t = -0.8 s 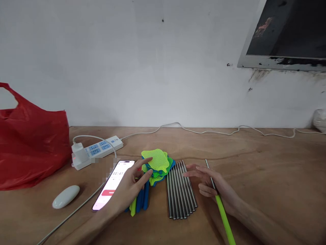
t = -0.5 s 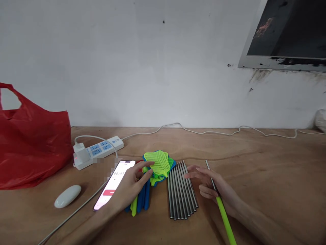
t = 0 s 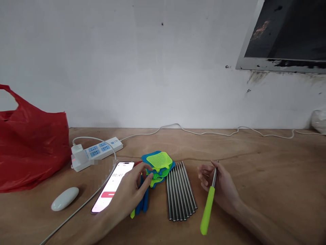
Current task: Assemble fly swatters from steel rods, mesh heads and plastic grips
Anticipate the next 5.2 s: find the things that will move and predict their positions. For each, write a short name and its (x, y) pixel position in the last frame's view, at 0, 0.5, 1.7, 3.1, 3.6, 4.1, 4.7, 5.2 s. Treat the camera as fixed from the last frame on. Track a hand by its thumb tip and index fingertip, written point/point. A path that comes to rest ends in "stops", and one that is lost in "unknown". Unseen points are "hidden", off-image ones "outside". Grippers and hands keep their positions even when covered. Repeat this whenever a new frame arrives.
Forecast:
lime green plastic grip: (208, 210) (183, 201) (172, 197) (178, 195) (174, 197) (167, 194) (155, 180) (146, 187)
steel rod: (214, 179) (198, 182) (190, 182) (199, 178) (195, 180) (209, 169) (200, 181) (199, 184)
left hand: (153, 172)/(152, 172) (158, 183)/(160, 185) (169, 205)/(160, 212) (171, 204)/(168, 212) (169, 205)/(165, 212) (167, 190)/(155, 212) (159, 181)/(159, 180) (150, 177)/(151, 171)
right hand: (207, 161)/(199, 171) (199, 163)/(197, 179) (194, 175)/(190, 180) (201, 174)/(197, 177) (198, 176)/(194, 178) (214, 162)/(213, 167) (204, 165)/(203, 174) (201, 166)/(202, 176)

